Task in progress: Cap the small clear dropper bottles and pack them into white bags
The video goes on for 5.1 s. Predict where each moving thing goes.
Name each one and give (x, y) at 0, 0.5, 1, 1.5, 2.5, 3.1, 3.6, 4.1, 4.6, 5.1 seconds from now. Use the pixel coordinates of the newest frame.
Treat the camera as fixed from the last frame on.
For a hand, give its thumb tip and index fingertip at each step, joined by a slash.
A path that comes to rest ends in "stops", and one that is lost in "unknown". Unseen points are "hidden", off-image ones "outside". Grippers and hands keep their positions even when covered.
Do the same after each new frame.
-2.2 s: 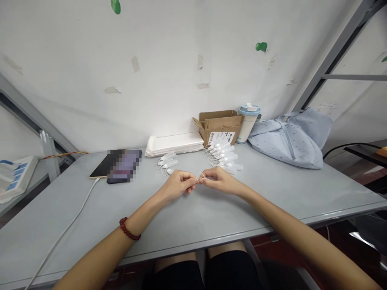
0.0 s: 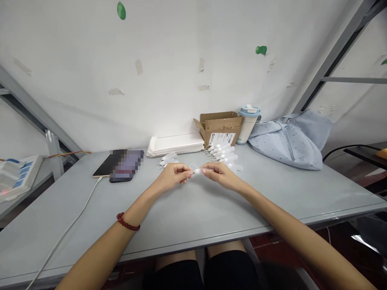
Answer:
small clear dropper bottle: (200, 171) (199, 176) (172, 163) stops
small clear dropper bottle: hidden hidden hidden (228, 150) (229, 146) (202, 163) (201, 164) (201, 165) (201, 167) (198, 170)
left hand: (194, 173)/(192, 178) (196, 179)/(192, 184) (169, 161)/(165, 166) (168, 163)/(163, 167) (171, 159)/(170, 161) (193, 171)/(192, 174) (193, 167)/(191, 172) (194, 168)/(192, 172) (194, 169)/(192, 173) (193, 171)/(190, 179)
right hand: (202, 170)/(199, 175) (200, 175)/(198, 178) (225, 151)/(222, 152) (231, 152)/(228, 147) (231, 147)/(231, 144) (209, 162)/(208, 161) (209, 163)/(207, 163) (208, 164)/(206, 164) (208, 165)/(206, 166) (204, 168)/(204, 170)

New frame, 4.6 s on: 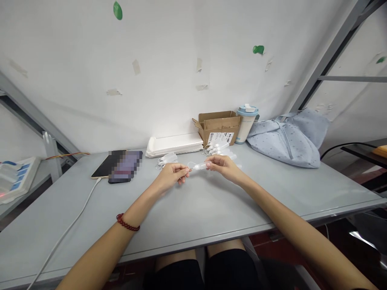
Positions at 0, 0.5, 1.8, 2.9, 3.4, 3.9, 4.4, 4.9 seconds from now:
small clear dropper bottle: (200, 167) (197, 169) (199, 167) (179, 157) (172, 165) stops
left hand: (192, 169)/(191, 173) (192, 171)/(189, 178) (192, 169)/(191, 173) (172, 161)/(169, 165) (166, 167)/(161, 171) (165, 174)/(159, 178) (165, 167)/(160, 173) (167, 163)/(164, 171)
right hand: (206, 164)/(205, 165) (203, 168)/(203, 169) (207, 164)/(205, 164) (209, 160)/(209, 162) (219, 152)/(218, 155) (219, 152)/(218, 155) (225, 152)/(222, 153) (229, 154)/(227, 154)

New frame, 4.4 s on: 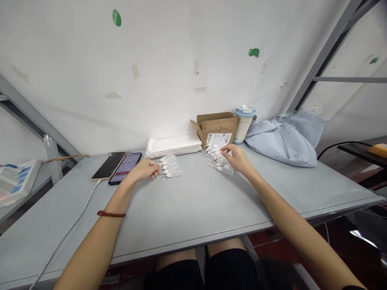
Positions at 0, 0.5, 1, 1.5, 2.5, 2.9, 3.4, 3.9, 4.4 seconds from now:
small clear dropper bottle: hidden hidden (228, 156) (227, 158) (202, 166) (201, 168) stops
left hand: (165, 168)/(160, 174) (166, 164)/(163, 172) (167, 165)/(164, 173) (168, 166)/(165, 173) (191, 176)/(188, 182) (190, 172)/(191, 178) stops
right hand: (223, 152)/(221, 153) (227, 154)/(225, 154) (230, 159)/(229, 156) (232, 161)/(231, 158) (207, 161)/(208, 165) stops

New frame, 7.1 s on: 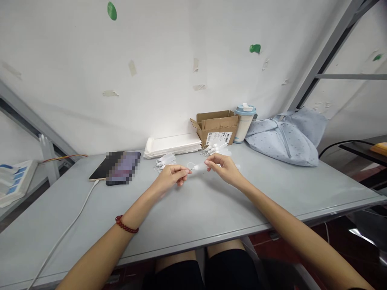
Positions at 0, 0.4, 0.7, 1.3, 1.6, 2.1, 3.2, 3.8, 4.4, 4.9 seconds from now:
small clear dropper bottle: (199, 168) (199, 171) (197, 171) (170, 163) (171, 165) (171, 165) hidden hidden hidden hidden
small clear dropper bottle: hidden hidden hidden hidden hidden (221, 149) (202, 158) (197, 165) stops
left hand: (190, 171)/(191, 176) (190, 179)/(194, 180) (191, 176)/(190, 180) (165, 166)/(158, 171) (165, 170)/(160, 174) (163, 166)/(158, 172) (186, 166)/(186, 166) (188, 167)/(188, 174) (188, 167)/(188, 174) (189, 169)/(186, 177)
right hand: (205, 161)/(206, 165) (204, 163)/(204, 167) (203, 165)/(204, 168) (228, 147)/(225, 142) (224, 149)/(222, 141) (222, 150)/(220, 144) (210, 155)/(208, 160) (204, 161)/(204, 167) (204, 162)/(206, 170) (204, 162)/(206, 171)

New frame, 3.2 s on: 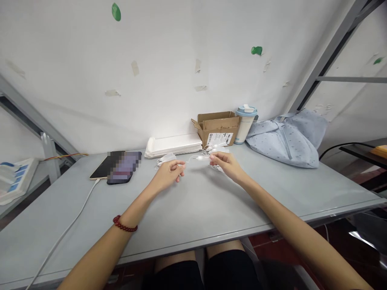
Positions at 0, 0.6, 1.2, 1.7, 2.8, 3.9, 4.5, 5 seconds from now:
small clear dropper bottle: (203, 158) (198, 165) (198, 165) (198, 167) (198, 167) (196, 171) (196, 172) (195, 168)
left hand: (186, 166)/(187, 166) (189, 167)/(189, 174) (189, 167)/(189, 174) (190, 169)/(187, 177) (189, 169)/(188, 176) (190, 171)/(185, 180) (191, 172)/(187, 180) (189, 168)/(187, 175)
right hand: (210, 156)/(209, 160) (205, 162)/(205, 168) (205, 162)/(206, 170) (204, 162)/(206, 171) (204, 162)/(208, 173) (202, 169)/(203, 178) (201, 168)/(206, 181) (202, 165)/(203, 171)

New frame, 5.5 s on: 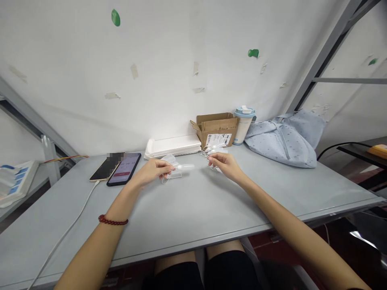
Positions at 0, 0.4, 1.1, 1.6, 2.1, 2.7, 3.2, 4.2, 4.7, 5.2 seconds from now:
small clear dropper bottle: (184, 167) (173, 167) (172, 170) (172, 170) hidden hidden hidden hidden hidden hidden
small clear dropper bottle: hidden hidden (225, 155) (224, 156) (218, 153) (201, 164) (199, 167) (199, 167) stops
left hand: (176, 169)/(173, 174) (166, 168)/(162, 174) (166, 173)/(155, 179) (162, 157)/(159, 171) (173, 160)/(171, 168) (191, 174)/(188, 180) (192, 170)/(190, 177) stops
right hand: (209, 158)/(209, 162) (223, 151)/(221, 152) (228, 156)/(227, 153) (227, 159)/(226, 155) (221, 151)/(222, 153) (208, 161)/(209, 164) (206, 162)/(206, 166) (206, 162)/(206, 166) (206, 163)/(205, 166) (204, 166)/(205, 169)

